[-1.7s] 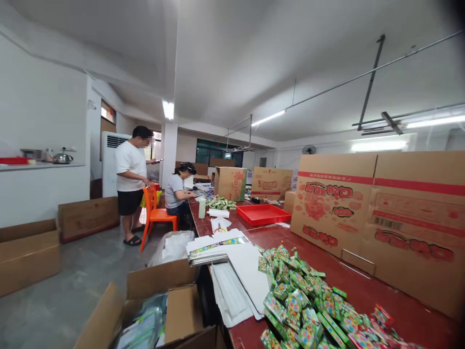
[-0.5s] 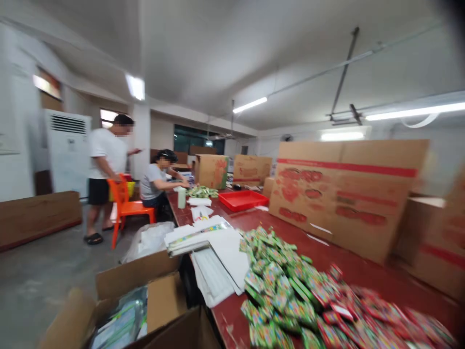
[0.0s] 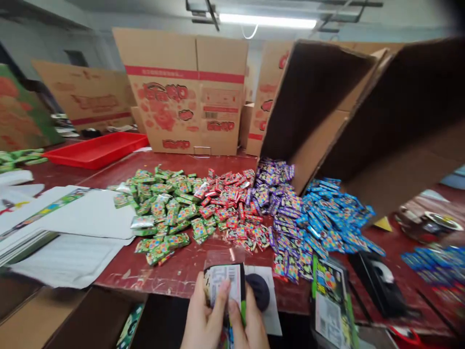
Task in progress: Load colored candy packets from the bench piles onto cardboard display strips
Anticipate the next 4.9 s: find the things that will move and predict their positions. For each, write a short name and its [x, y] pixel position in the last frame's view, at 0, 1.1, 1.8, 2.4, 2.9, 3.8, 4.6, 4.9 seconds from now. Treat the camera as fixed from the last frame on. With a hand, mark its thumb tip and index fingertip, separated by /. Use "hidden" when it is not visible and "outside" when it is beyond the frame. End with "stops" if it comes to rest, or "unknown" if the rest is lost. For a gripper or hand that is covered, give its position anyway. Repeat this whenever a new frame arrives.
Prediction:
green and black display strip in clear sleeve: [226, 315] hidden [232, 330] [241, 342] [241, 342] [237, 311] [236, 313] [236, 322]
blue candy packet: hidden [315, 241] [250, 265] [258, 278] [265, 284] hidden hidden hidden
purple candy packet: hidden hidden hidden hidden hidden [275, 237] [264, 261] [266, 252]
right hand: [232, 303]/[234, 282] [316, 242]/[320, 231] [259, 267]/[263, 262] [269, 282]/[262, 270] [273, 295]/[257, 267] [267, 243]/[270, 236] [272, 269]/[274, 264] [267, 265]/[267, 259]

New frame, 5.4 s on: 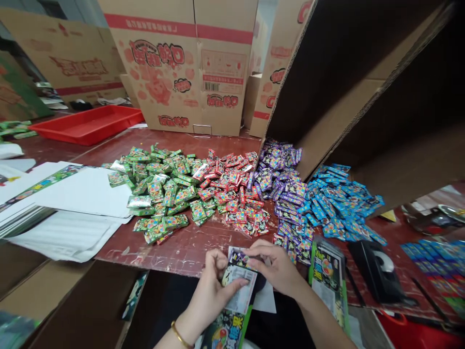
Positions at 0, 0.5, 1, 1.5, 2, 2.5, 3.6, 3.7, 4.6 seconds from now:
green and black display strip in clear sleeve: [230, 312] [217, 303] [206, 300] [204, 303] [201, 301] [196, 304] [211, 309] [215, 311] [219, 311]
red candy packet: hidden hidden [233, 220] [212, 247] [208, 249] hidden hidden hidden hidden
green candy packet: hidden hidden hidden [191, 212] [191, 212] [195, 212] [223, 248] [227, 253] hidden
left hand: [242, 278]/[227, 265] [228, 270]/[218, 266] [206, 259]/[206, 261] [208, 263]/[202, 259] [204, 261]/[198, 245] [201, 264]/[196, 266] [219, 268]/[207, 252] [224, 270]/[214, 251] [221, 271]/[206, 253]
right hand: [250, 260]/[243, 254] [238, 240]/[235, 241] [233, 225]/[238, 225] [215, 249]/[204, 238] [206, 256]/[203, 250] [194, 217]/[200, 207] [229, 248]/[226, 241] [235, 251]/[231, 245] [236, 271]/[239, 255]

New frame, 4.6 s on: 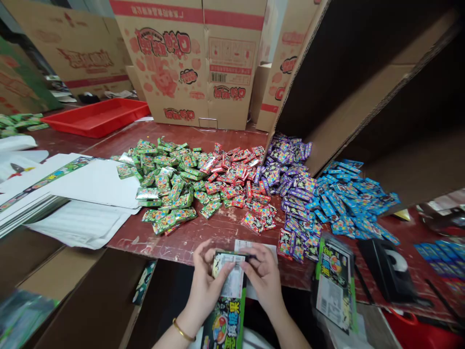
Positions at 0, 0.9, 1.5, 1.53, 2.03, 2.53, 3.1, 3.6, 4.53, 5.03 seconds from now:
green and black display strip in clear sleeve: [227, 301] [224, 310] [226, 310] [226, 308] [232, 299] [230, 300] [230, 302] [233, 303] hidden hidden
left hand: [228, 262]/[214, 245] [224, 264]/[220, 256] [234, 263]/[233, 263] [236, 262]/[234, 262] [245, 253]/[242, 255] [245, 252]/[241, 255] [250, 263]/[240, 255] [247, 280]/[238, 261] unknown
right hand: [244, 262]/[246, 248] [237, 263]/[236, 260] [246, 263]/[242, 261] [250, 260]/[244, 257] [260, 239]/[257, 240] [256, 242]/[252, 223] [247, 248]/[240, 226] [241, 251]/[236, 241] unknown

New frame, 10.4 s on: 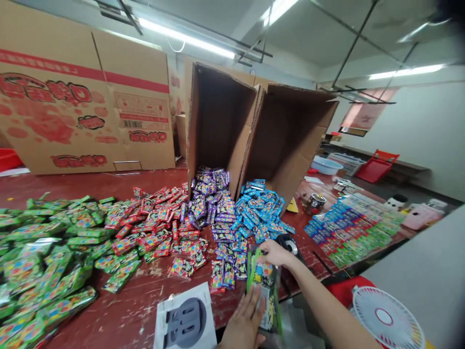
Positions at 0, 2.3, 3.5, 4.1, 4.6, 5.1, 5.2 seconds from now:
green and black display strip in clear sleeve: [263, 289] [211, 331] [200, 335] outside outside [220, 344] [209, 344]
left hand: [257, 333]/[266, 296] [185, 332]/[182, 345] outside/[212, 316] [207, 345]/outside outside [187, 305]/[169, 265] [200, 310]/[200, 306]

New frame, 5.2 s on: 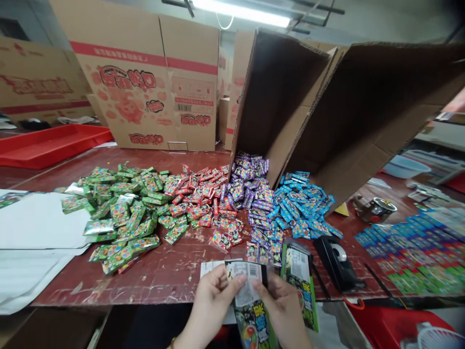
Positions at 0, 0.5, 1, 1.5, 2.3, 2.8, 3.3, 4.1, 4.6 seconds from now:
green and black display strip in clear sleeve: [252, 307] [250, 278] [240, 278] [234, 272] [212, 280] [205, 302] [212, 305] [220, 309] [212, 300]
blue candy packet: hidden hidden hidden hidden [272, 249] [253, 255] [242, 249] [246, 267] hidden
left hand: [246, 277]/[243, 274] [245, 308]/[241, 324] [234, 265]/[231, 259] [225, 248]/[223, 250] [213, 252]/[217, 257] [214, 269]/[217, 274] [217, 269]/[220, 278] [224, 279]/[228, 290] [211, 267]/[212, 278]
right hand: [254, 279]/[247, 269] [264, 248]/[259, 246] [246, 268]/[246, 256] [253, 259]/[247, 248] [275, 233]/[264, 237] [262, 251]/[269, 247] [246, 254]/[249, 248] [244, 275]/[243, 267] [255, 234]/[261, 234]

